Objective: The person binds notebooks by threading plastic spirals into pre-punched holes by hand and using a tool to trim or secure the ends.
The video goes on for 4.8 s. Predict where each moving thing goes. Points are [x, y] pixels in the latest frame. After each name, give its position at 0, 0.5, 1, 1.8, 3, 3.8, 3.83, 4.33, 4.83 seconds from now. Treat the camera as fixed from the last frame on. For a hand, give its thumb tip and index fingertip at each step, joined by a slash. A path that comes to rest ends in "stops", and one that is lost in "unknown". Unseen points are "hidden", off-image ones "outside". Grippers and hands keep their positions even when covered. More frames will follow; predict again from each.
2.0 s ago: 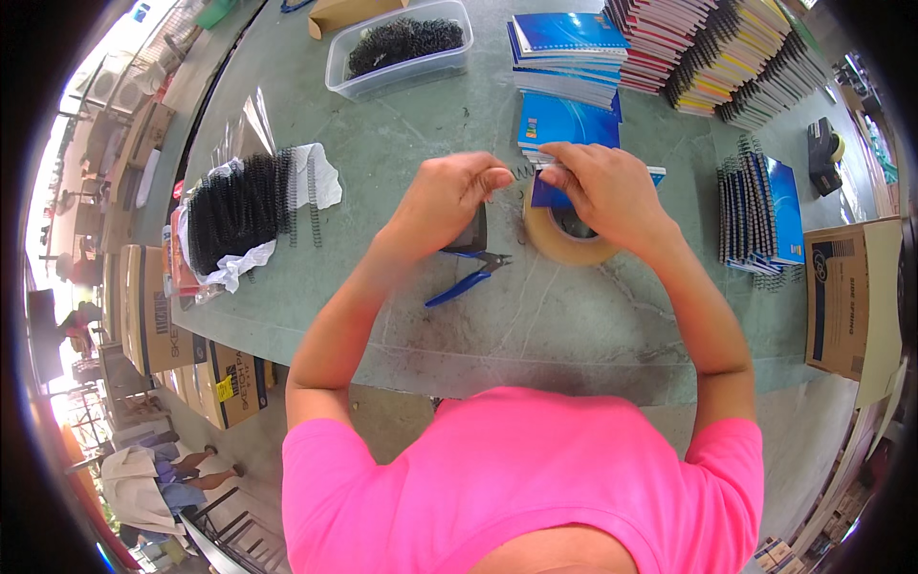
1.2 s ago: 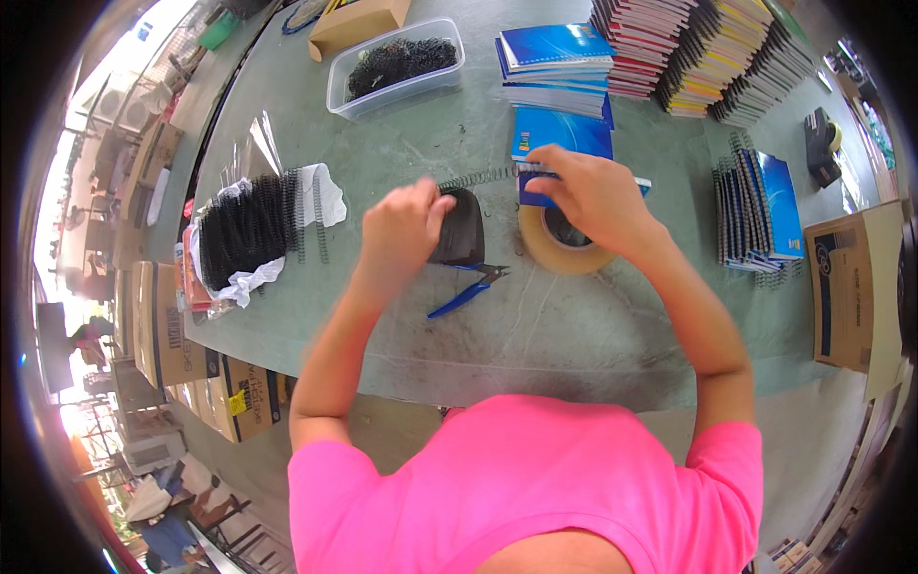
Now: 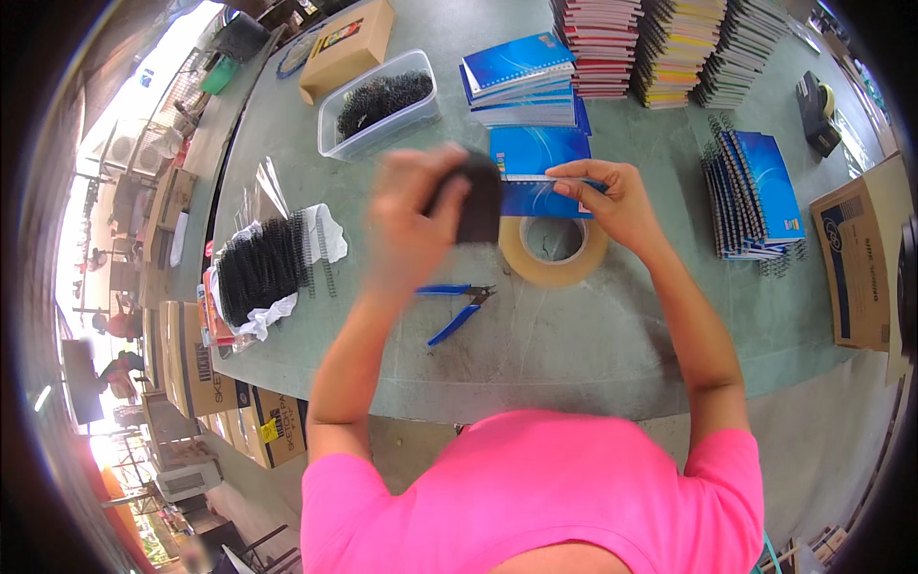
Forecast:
black rubber pad: [473, 198] [477, 166] [497, 169] [561, 229] [421, 252] stops
blue notebook: [542, 198] [546, 195] [560, 202] [579, 193] [569, 215] [515, 211] [514, 212] [676, 209] [771, 182]
black plastic spiral coil: [502, 178] [520, 175] [548, 177] [505, 162] [492, 184] [506, 200] [510, 201] [698, 238] [747, 178]
left hand: [454, 176]/[446, 144] [473, 162]/[471, 118] [491, 169]/[490, 125] [541, 198]/[552, 168] [567, 203]/[562, 186] [588, 204]/[597, 195] [587, 206]/[596, 196] [640, 253]/[641, 220] [548, 257]/[557, 227]
right hand: [555, 187]/[547, 177] [555, 189]/[547, 177] [561, 208]/[553, 186] [564, 206]/[550, 180] [591, 213]/[588, 205] [588, 212]/[589, 200] [585, 214]/[586, 201] [655, 207]/[646, 178] [797, 204]/[795, 178]

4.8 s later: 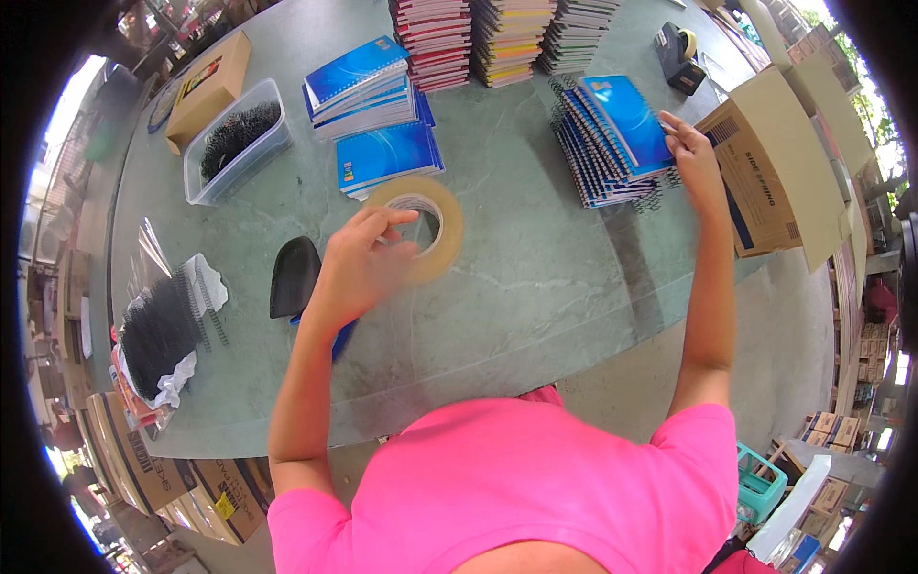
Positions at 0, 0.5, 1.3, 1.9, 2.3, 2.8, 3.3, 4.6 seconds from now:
black rubber pad: [294, 276] [294, 276] [294, 276] [294, 276] [294, 276] [294, 276] [294, 276] [342, 239]
blue notebook: [386, 155] [386, 155] [382, 151] [378, 192] [376, 201] [377, 202] [370, 206] [387, 192]
black plastic spiral coil: hidden hidden hidden [210, 277] [355, 234] [331, 208] [329, 213] [312, 189]
left hand: [408, 250]/[410, 220] [390, 226]/[398, 210] [343, 191]/[350, 169] [211, 272]/[200, 272] [351, 234]/[346, 202] [339, 204]/[329, 197] [333, 215]/[327, 204] [315, 221]/[316, 188]
right hand: [663, 138]/[656, 116] [573, 101]/[588, 67] [455, 155]/[466, 114] [386, 196]/[389, 177] [363, 193]/[365, 182] [375, 197]/[359, 189] [373, 205]/[354, 190] [407, 201]/[391, 182]

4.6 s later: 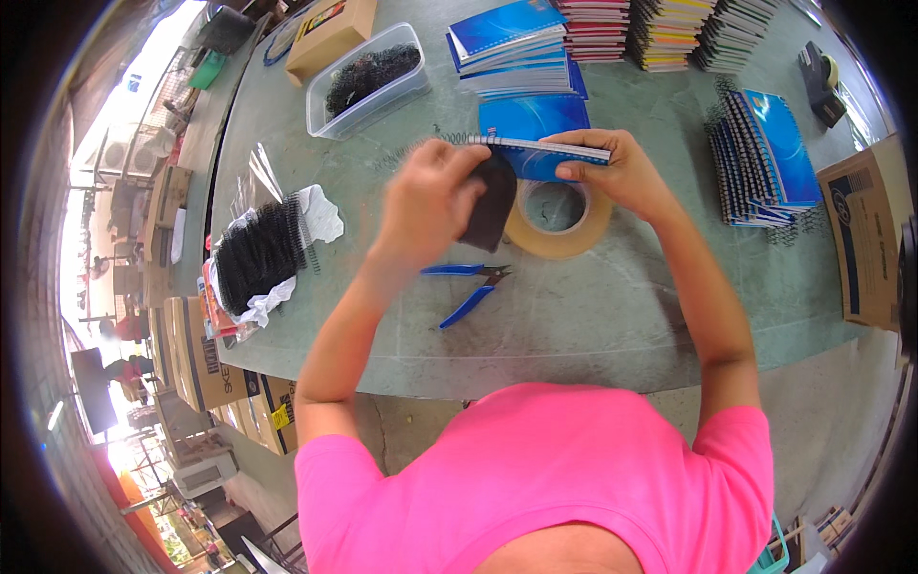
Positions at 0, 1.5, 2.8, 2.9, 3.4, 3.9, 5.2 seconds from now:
black rubber pad: [489, 201] [540, 236] [423, 213] stops
blue notebook: [538, 159] [537, 153] [577, 176] [539, 171] [619, 140] [778, 138] [783, 144]
blue notebook: [532, 118] [532, 118] [532, 118] [532, 118] [532, 118] [532, 118] [497, 79]
black plastic spiral coil: [459, 141] [521, 138] [504, 152] [504, 157] [620, 137] [756, 133] [760, 144]
left hand: [459, 174]/[465, 141] [522, 201]/[537, 172] [586, 172]/[594, 152] [590, 179]/[600, 161] [608, 157]/[607, 125] [564, 171]/[560, 154] [450, 118]/[459, 105]
right hand: [557, 173]/[542, 149] [557, 169]/[545, 146] [583, 184]/[570, 178] [584, 184]/[571, 178] [650, 156]/[629, 120] [761, 192]/[772, 161] [772, 138]/[788, 121]

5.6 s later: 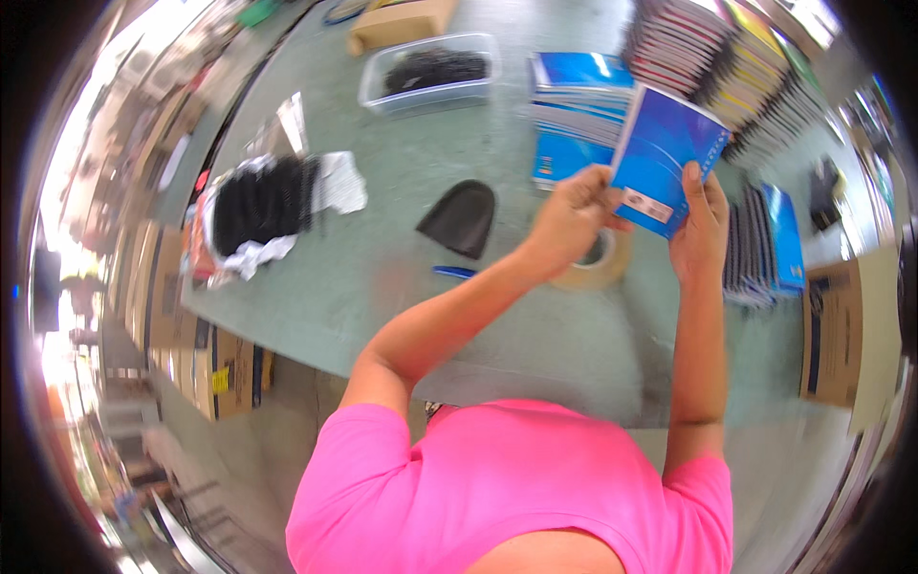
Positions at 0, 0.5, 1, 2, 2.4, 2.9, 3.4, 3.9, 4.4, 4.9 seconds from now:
black rubber pad: [460, 218] [460, 218] [460, 218] [460, 218] [460, 218] [460, 218] [460, 218] [460, 218] [467, 228] [520, 159]
blue notebook: [666, 159] [563, 191] [553, 187] [571, 190] [570, 191] [570, 193] [576, 188] [574, 204] [567, 201] [587, 191]
black plastic spiral coil: hidden [327, 178] [532, 224] [529, 190] [527, 183] [524, 187] [509, 180] [515, 178] [483, 167] [525, 163]
left hand: [606, 191]/[613, 186] [329, 188]/[316, 193] [509, 215]/[523, 181] [525, 200]/[529, 189] [533, 190]/[530, 176] [526, 187]/[524, 179] [509, 185]/[498, 182] [513, 186]/[506, 173] [456, 219]/[447, 184] [468, 144]/[464, 109]
right hand: [700, 166]/[673, 149] [589, 199]/[580, 173] [559, 190]/[555, 179] [535, 194]/[556, 185] [535, 196]/[558, 195] [537, 195]/[552, 190] [532, 182]/[536, 166] [536, 189]/[537, 172] [537, 183]/[545, 172] [593, 195]/[596, 183]

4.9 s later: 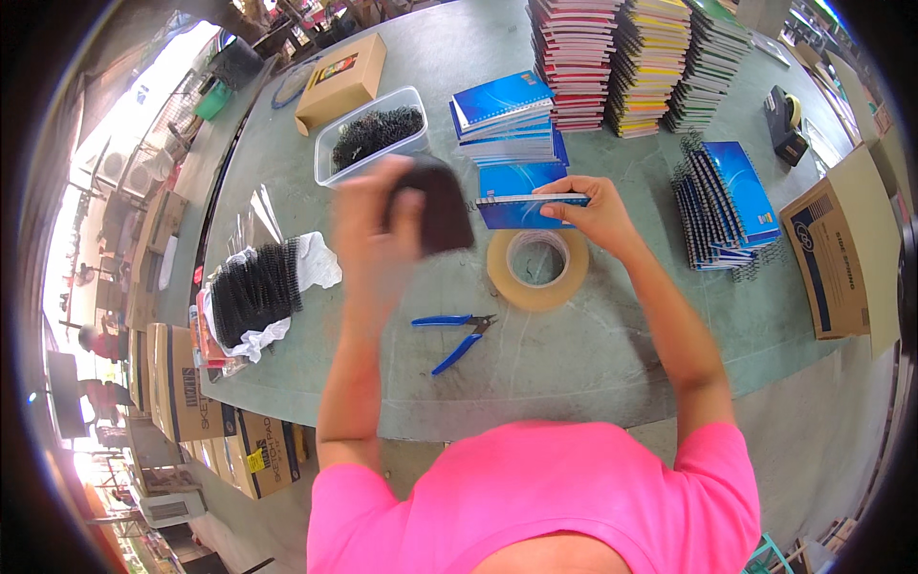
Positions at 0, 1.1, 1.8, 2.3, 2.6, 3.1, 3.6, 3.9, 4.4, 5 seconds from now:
black rubber pad: [435, 210] [521, 235] [518, 196] [434, 292] [401, 266] stops
blue notebook: [526, 212] [550, 222] [544, 219] [471, 245] [459, 243] [525, 216] [549, 218] [545, 221] [547, 232] [515, 227]
black plastic spiral coil: [466, 202] [527, 213] [537, 209] [444, 227] [426, 227] [505, 207] [532, 207] [534, 210] [536, 212] [509, 216]
left hand: [405, 202]/[393, 173] [494, 218]/[501, 186] [508, 194]/[515, 162] [429, 263]/[426, 233] [438, 259]/[443, 225] [440, 200]/[436, 177] [533, 217]/[539, 196] [538, 221]/[538, 200] [561, 222]/[552, 197] [568, 220]/[575, 209]
right hand: [544, 212]/[545, 199] [544, 231]/[535, 213] [537, 232]/[522, 208] [522, 221]/[513, 203] [484, 287]/[486, 237] [546, 218]/[542, 210] [571, 223]/[570, 199] [561, 224]/[556, 208] [565, 230]/[564, 234] [568, 232]/[563, 231]

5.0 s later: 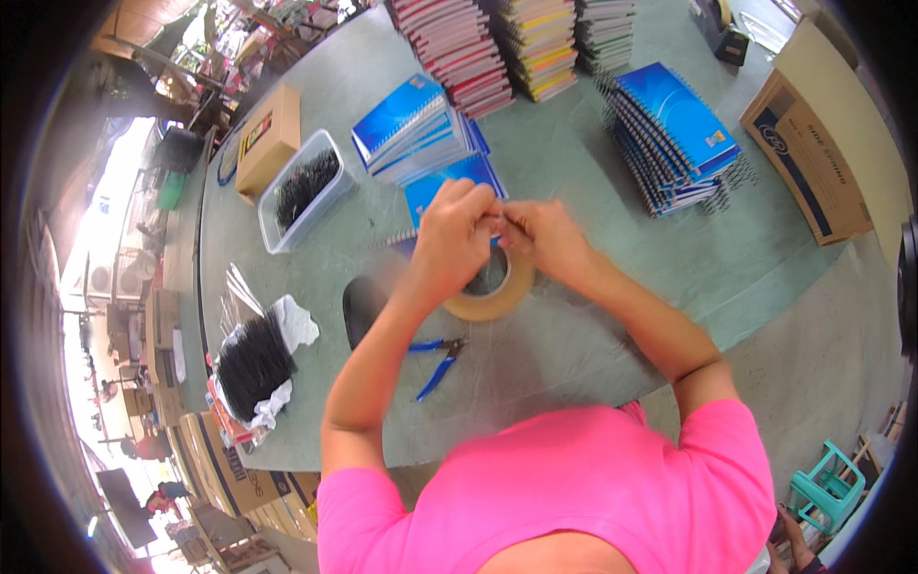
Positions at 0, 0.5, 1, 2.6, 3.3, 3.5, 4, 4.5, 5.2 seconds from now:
blue notebook: [445, 241] [495, 203] [680, 114] [688, 110] stops
blue notebook: [449, 184] [449, 184] [449, 184] [443, 259] [434, 254] stops
black plastic spiral coil: [438, 231] [530, 193] [654, 119] [665, 125] stops
black plastic spiral coil: hidden hidden hidden [284, 310] [281, 316] [280, 317] [282, 318] [394, 267] [400, 257]
left hand: [492, 218]/[497, 203] [502, 243]/[498, 206] [467, 254]/[463, 235] [298, 308]/[292, 314] [288, 331]/[283, 334] [292, 324]/[287, 329] [301, 308]/[287, 304] [389, 275]/[388, 265] [389, 257]/[407, 265]
right hand: [501, 227]/[498, 227] [496, 201]/[488, 176] [694, 95]/[691, 77] [462, 255]/[459, 241] [446, 246]/[436, 228] [442, 242]/[437, 231] [434, 241]/[423, 233] [427, 246]/[424, 233] [433, 252]/[418, 243]

